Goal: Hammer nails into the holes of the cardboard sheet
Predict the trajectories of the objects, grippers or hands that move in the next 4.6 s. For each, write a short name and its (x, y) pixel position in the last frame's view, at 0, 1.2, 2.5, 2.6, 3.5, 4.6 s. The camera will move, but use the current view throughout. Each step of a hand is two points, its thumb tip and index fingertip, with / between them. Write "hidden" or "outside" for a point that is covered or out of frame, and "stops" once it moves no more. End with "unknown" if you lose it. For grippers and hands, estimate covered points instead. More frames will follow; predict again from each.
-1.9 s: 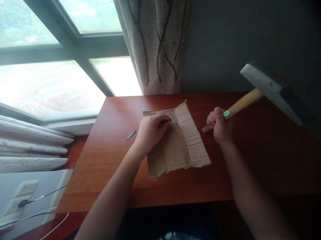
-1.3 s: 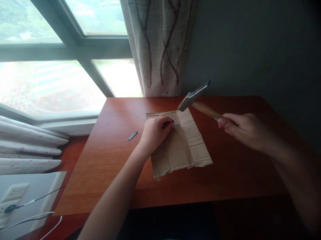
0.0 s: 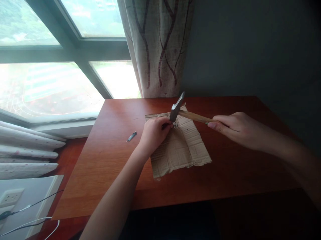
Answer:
hammer with wooden handle: (193, 117) (196, 117) (198, 114) (203, 112) (247, 95) (248, 96)
left hand: (170, 126)/(173, 126) (170, 139)/(174, 135) (170, 139)/(174, 135) (170, 139)/(174, 135) (170, 139)/(173, 135) (131, 135)/(130, 139)

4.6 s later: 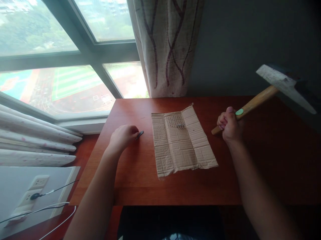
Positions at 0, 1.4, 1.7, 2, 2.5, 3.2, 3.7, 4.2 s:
hammer with wooden handle: (265, 95) (268, 98) (268, 98) (269, 98) stops
small steel nail: hidden hidden hidden (138, 132) (164, 123) (175, 123) stops
left hand: (139, 134)/(138, 137) (138, 133)/(137, 137) (138, 133)/(137, 137) (137, 131)/(135, 135) (165, 126)/(163, 123) (174, 123)/(175, 122) stops

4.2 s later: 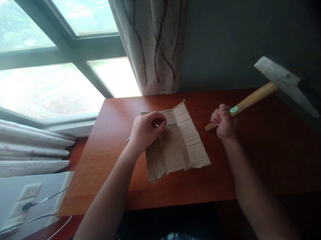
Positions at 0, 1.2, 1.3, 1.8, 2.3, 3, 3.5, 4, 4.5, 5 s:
hammer with wooden handle: (262, 92) (262, 92) (262, 92) (262, 92) (261, 92) (258, 94) (257, 95) (253, 91) (193, 114) (191, 113)
right hand: (222, 104)/(222, 121) (222, 104)/(222, 121) (222, 104)/(222, 121) (222, 104)/(221, 121) (221, 104)/(221, 121) (220, 105)/(220, 122) (220, 105)/(220, 121) (220, 106)/(221, 120) (209, 124)/(227, 133) (205, 125)/(224, 134)

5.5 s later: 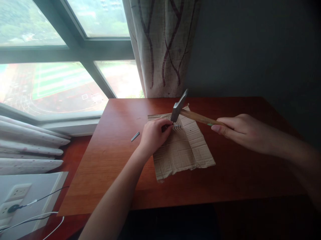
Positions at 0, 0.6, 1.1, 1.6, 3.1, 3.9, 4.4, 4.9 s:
hammer with wooden handle: (196, 117) (197, 116) (197, 117) (201, 116) (200, 118) (198, 120) (194, 121) (192, 123)
left hand: (170, 127)/(173, 127) (170, 127)/(173, 127) (170, 127)/(173, 128) (168, 130)/(172, 127) (174, 141)/(177, 138) stops
right hand: (212, 126)/(230, 137) (211, 126)/(228, 137) (211, 129)/(230, 139) (214, 128)/(233, 139) (211, 131)/(231, 140) (209, 131)/(226, 141) (206, 131)/(224, 142) (205, 132)/(221, 142)

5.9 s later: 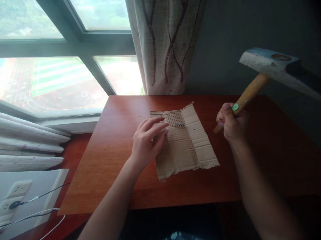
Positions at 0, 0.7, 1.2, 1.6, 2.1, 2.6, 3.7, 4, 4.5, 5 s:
hammer with wooden handle: (255, 87) (266, 97) (272, 97) (263, 97) (265, 95) (259, 96) stops
small steel nail: hidden hidden hidden hidden hidden (140, 146) (147, 146) (149, 146) (141, 136) (141, 138)
left hand: (165, 131)/(170, 127) (135, 119)/(136, 115) (137, 131)/(136, 134) (138, 131)/(136, 134) (137, 131)/(135, 135) (134, 128)/(134, 130) (153, 149)/(157, 148) (144, 149)/(145, 150) (137, 138)/(136, 141) (138, 140)/(136, 142)
right hand: (225, 104)/(228, 120) (235, 106)/(229, 122) (234, 106)/(231, 122) (229, 108)/(228, 123) (231, 108)/(228, 123) (227, 109)/(224, 122) (224, 109)/(223, 124) stops

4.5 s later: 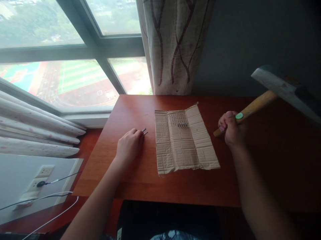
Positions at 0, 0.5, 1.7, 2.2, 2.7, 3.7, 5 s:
hammer with wooden handle: (264, 99) (266, 99) (266, 98) (265, 99) (265, 99) (244, 95) (201, 115)
small steel nail: (145, 133) (145, 135) (174, 120) (175, 123) stops
left hand: (142, 135)/(141, 138) (142, 136)/(141, 139) (175, 121)/(175, 121) (175, 122)/(175, 123) stops
right hand: (228, 112)/(227, 127) (230, 112)/(228, 127) (229, 111)/(229, 126) (229, 111)/(228, 127) (230, 112)/(228, 127) (227, 112)/(228, 122) (215, 126)/(236, 138)

